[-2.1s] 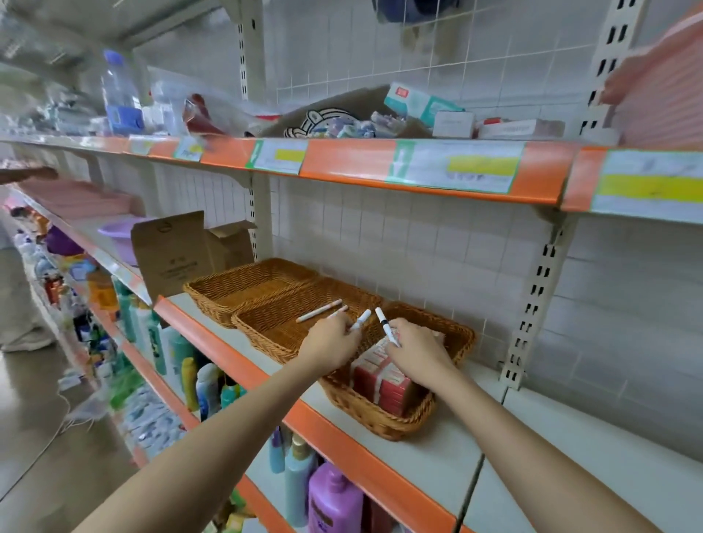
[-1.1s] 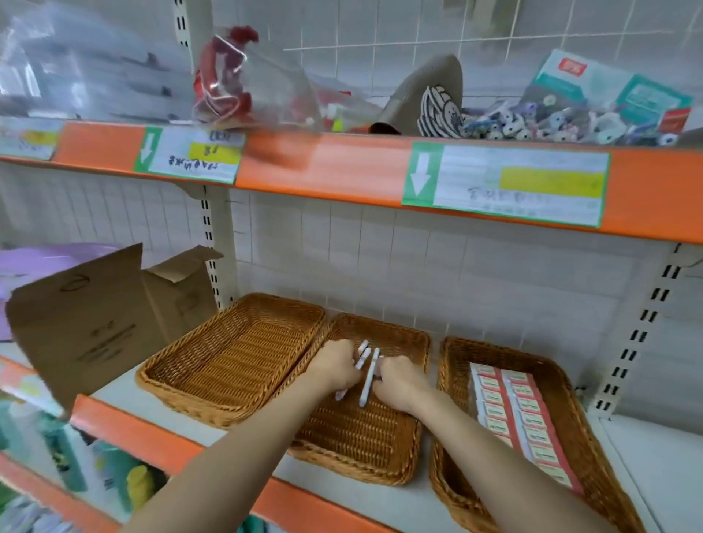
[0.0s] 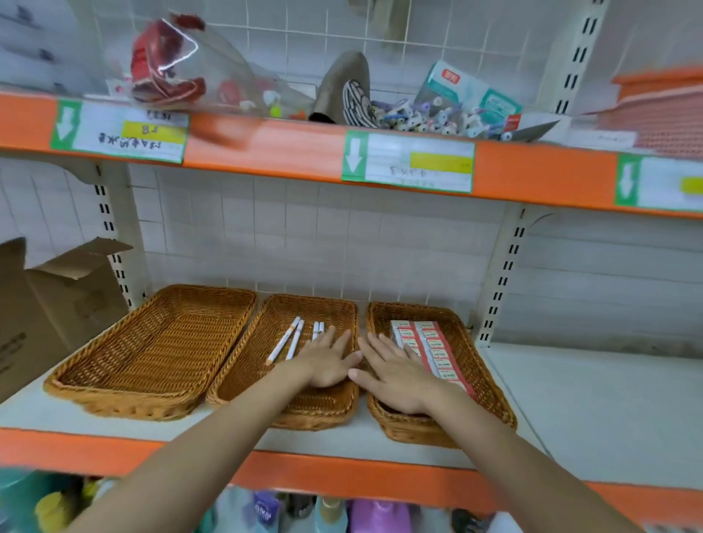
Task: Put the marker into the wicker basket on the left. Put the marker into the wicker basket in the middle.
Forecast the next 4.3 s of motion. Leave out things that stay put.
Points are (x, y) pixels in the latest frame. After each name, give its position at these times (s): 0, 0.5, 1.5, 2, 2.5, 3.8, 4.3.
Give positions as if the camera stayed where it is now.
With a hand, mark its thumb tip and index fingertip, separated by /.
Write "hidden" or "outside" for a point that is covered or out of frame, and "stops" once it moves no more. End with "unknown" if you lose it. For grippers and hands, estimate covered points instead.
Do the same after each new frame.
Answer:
left hand: (358, 351)/(346, 327) (531, 412)/(500, 362) outside outside outside outside outside/(701, 394)
right hand: (351, 369)/(358, 336) (545, 449)/(542, 392) outside outside outside outside outside

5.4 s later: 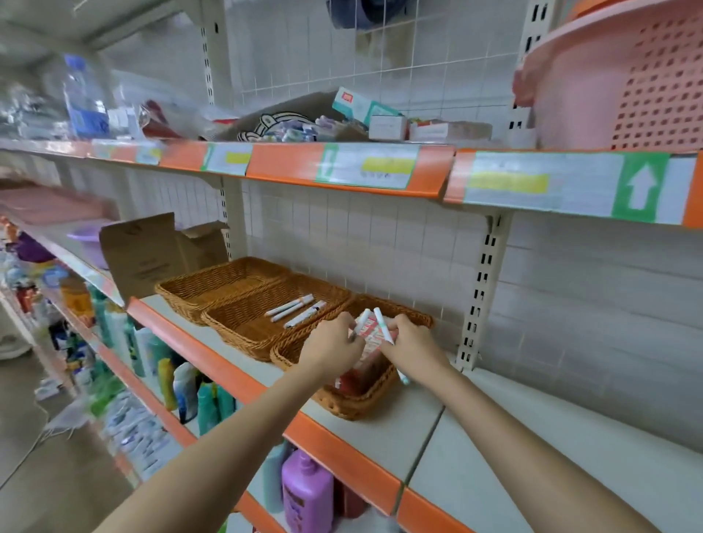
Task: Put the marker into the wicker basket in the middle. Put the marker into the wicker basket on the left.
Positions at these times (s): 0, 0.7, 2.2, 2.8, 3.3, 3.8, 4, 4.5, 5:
white marker: (359, 323) (274, 288) (276, 290) (271, 304) (271, 304) hidden hidden hidden hidden
white marker with mint end: (390, 342) (315, 310) (310, 313) stops
left hand: (358, 332)/(354, 324) (268, 296)/(269, 295) (287, 309)/(298, 294) (296, 360)/(316, 328) (430, 430)/(454, 385) outside/(658, 529) outside outside outside
right hand: (382, 339)/(386, 325) (303, 302)/(311, 299) (282, 316)/(305, 304) (263, 384)/(312, 351) (400, 463)/(467, 426) outside outside outside outside

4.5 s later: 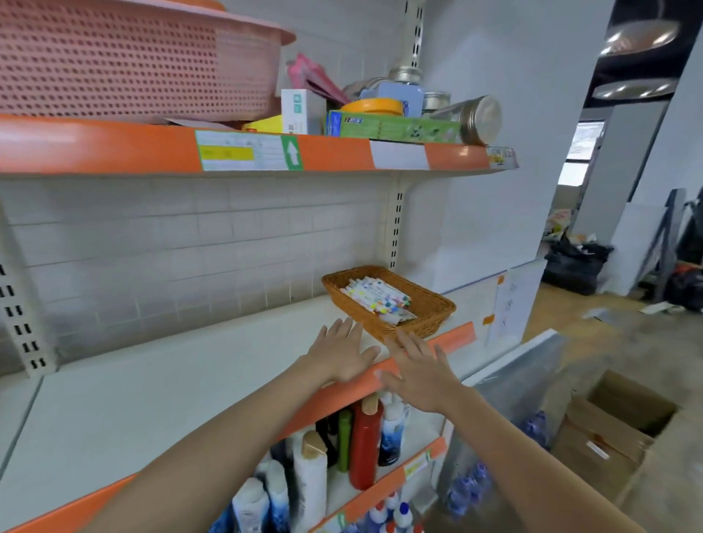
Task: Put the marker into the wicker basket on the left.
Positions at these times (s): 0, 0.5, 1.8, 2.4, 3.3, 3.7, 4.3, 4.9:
white marker with green end: hidden hidden hidden (340, 287) (57, 395) outside outside outside
white marker: hidden hidden (372, 280) (344, 286) (104, 397) outside outside outside
left hand: (377, 347)/(359, 318) (383, 291)/(368, 288) (371, 282)/(359, 282) (338, 288)/(327, 292) (57, 405)/(39, 420) outside outside outside
right hand: (376, 369)/(385, 332) (394, 301)/(398, 278) (381, 276)/(380, 280) (350, 292)/(348, 292) (99, 404)/(92, 385) outside outside outside

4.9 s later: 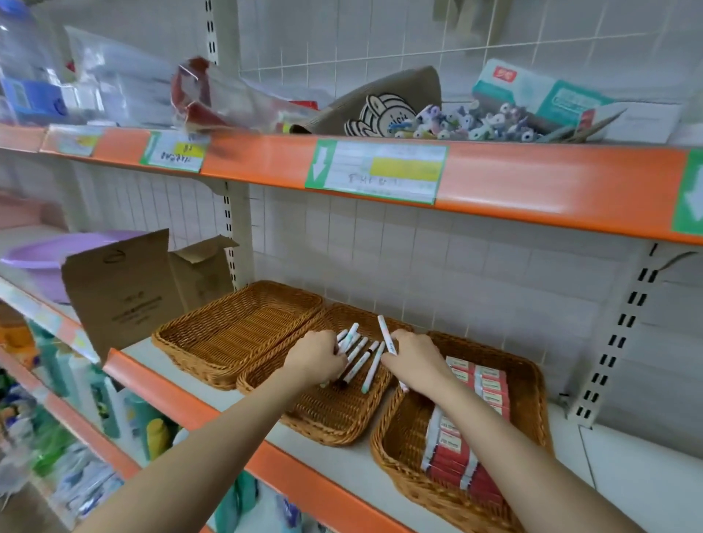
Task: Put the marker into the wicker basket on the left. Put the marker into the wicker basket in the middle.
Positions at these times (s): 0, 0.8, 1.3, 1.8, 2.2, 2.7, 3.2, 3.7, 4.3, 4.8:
white marker with green end: (347, 340) (341, 352) (341, 335) (336, 358) (336, 358) hidden hidden hidden hidden hidden
white marker: (391, 348) (388, 353) (378, 362) (378, 367) stops
left hand: (341, 351)/(334, 353) (350, 350)/(350, 338) (353, 348)/(351, 348) (415, 428)/(413, 378) outside/(570, 492) outside unknown
right hand: (384, 351)/(386, 344) (378, 355)/(375, 353) (355, 370)/(380, 353) (384, 462)/(431, 410) outside outside unknown

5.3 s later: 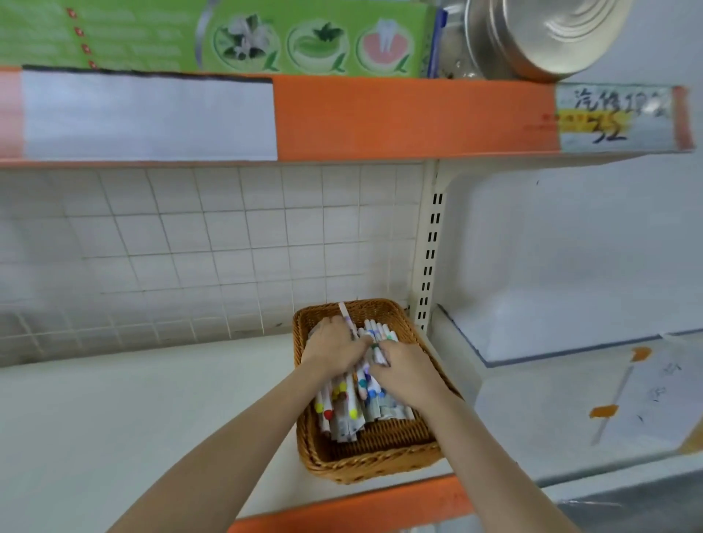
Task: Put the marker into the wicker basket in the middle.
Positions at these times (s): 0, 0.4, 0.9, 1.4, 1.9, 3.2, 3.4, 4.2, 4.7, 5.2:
white marker with purple end: (348, 322) (354, 320) (228, 351) outside outside outside outside outside stops
white marker with teal band: (378, 354) (377, 338) (251, 368) outside outside outside outside outside outside outside
left hand: (367, 333)/(342, 326) (360, 323)/(345, 319) (215, 374)/(205, 388) outside outside outside outside outside outside outside
right hand: (369, 361)/(377, 366) (374, 347)/(377, 347) (255, 385)/(251, 388) outside outside outside outside outside outside outside

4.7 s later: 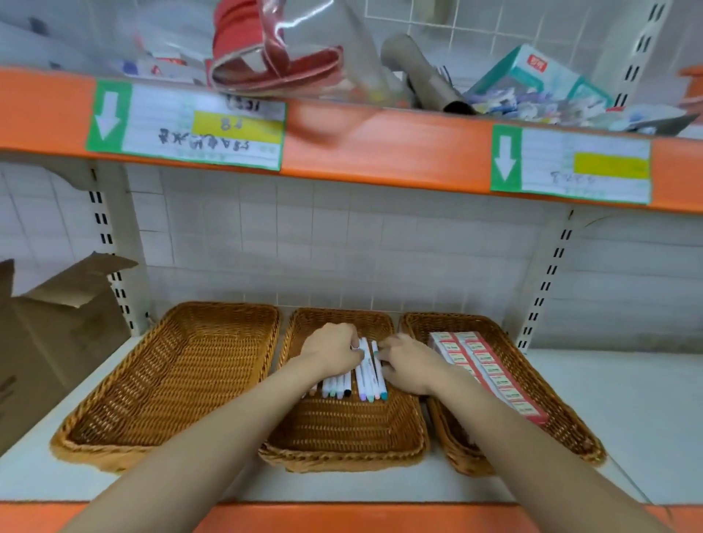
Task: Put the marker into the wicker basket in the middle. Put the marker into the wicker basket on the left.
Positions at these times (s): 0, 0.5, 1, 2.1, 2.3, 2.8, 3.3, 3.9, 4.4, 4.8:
left hand: (361, 347)/(357, 344) (481, 386)/(458, 349) (666, 462)/(618, 400) outside outside outside outside outside outside outside
right hand: (383, 365)/(379, 358) (485, 414)/(480, 364) (684, 497)/(661, 429) outside outside outside outside outside outside outside

